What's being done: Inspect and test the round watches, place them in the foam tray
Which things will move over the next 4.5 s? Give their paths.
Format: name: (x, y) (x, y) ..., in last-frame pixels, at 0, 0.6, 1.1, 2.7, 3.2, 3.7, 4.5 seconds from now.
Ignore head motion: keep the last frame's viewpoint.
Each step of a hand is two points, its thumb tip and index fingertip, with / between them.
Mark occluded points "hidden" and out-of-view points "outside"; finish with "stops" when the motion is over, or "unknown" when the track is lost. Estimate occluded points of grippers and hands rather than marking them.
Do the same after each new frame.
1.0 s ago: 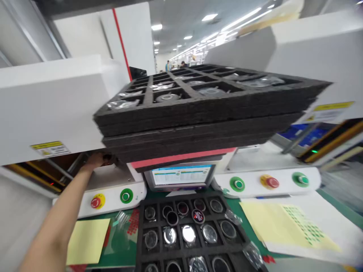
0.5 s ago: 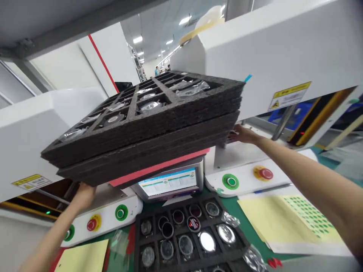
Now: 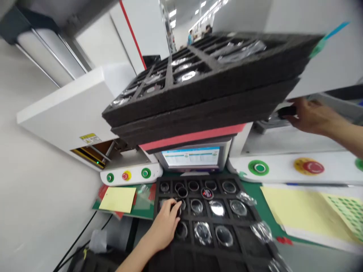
round black watch: (179, 206) (183, 215) stops
round black watch: (287, 112) (216, 204) (218, 223) stops
round black watch: (182, 192) (182, 192) (173, 187) hidden hidden (128, 147) (116, 157)
round black watch: (207, 193) (207, 193) (209, 196) hidden hidden hidden (271, 130)
left hand: (174, 218)/(182, 204) (186, 196)/(181, 190) (172, 191)/(169, 184) unknown
right hand: (285, 104)/(281, 107) (209, 213)/(206, 199) (202, 200)/(201, 190) unknown

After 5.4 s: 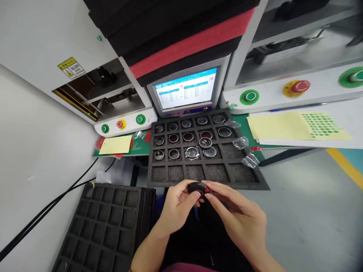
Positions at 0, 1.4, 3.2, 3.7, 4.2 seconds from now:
round black watch: (197, 189) (206, 203) (218, 187) (203, 185) (207, 187)
clear plastic film: (250, 160) (250, 160) (233, 199) (221, 197) (224, 197)
left hand: (202, 191)/(205, 189) (206, 201)/(212, 195) (213, 176)/(232, 191) (215, 187)/(221, 194) (221, 192)/(223, 200)
right hand: (208, 192)/(204, 186) (214, 195)/(215, 200) unknown

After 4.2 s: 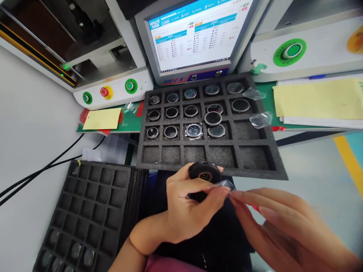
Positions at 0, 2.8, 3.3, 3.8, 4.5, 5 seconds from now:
round black watch: (205, 174) (208, 173) (208, 177) (210, 174) (217, 176) (252, 127)
clear plastic film: (226, 186) hidden (235, 186) (220, 185) (219, 175) hidden
left hand: (230, 187)/(232, 198) (217, 179)/(211, 152) (218, 172)/(207, 173) (223, 176)/(217, 175) (221, 181)/(224, 183) (246, 131)/(245, 136)

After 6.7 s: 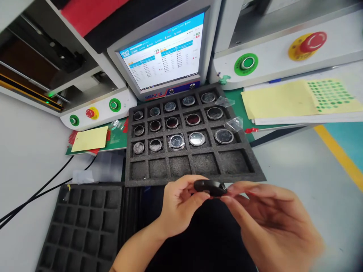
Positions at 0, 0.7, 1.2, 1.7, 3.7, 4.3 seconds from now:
round black watch: (210, 187) (208, 197) (209, 197) (169, 160) (184, 188) (187, 192)
clear plastic film: (234, 124) (234, 124) (234, 124) (234, 124) (218, 189) (221, 194)
left hand: (211, 192)/(214, 185) (206, 199)/(216, 191) (208, 199)/(218, 193) (175, 164)/(173, 162) (210, 190)/(194, 190) (222, 203)/(198, 196)
right hand: (225, 194)/(249, 194) (227, 203)/(249, 196) (231, 206)/(268, 204) (261, 151)/(304, 143) (230, 202)/(268, 187) (225, 202)/(251, 173)

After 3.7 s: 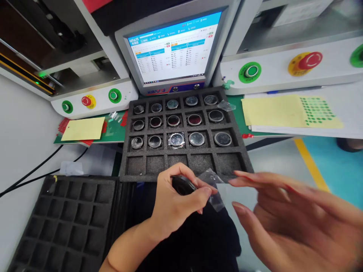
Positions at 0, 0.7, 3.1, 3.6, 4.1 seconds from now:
round black watch: (184, 185) (187, 190) (192, 195) (190, 193) (184, 189)
clear plastic film: (213, 189) (215, 193) (219, 219) (219, 210) (227, 205)
left hand: (214, 189)/(196, 188) (226, 201)/(200, 193) (237, 222)/(208, 200) (233, 219)/(207, 198) (210, 203)/(200, 190)
right hand: (232, 201)/(275, 187) (228, 201)/(260, 173) unknown

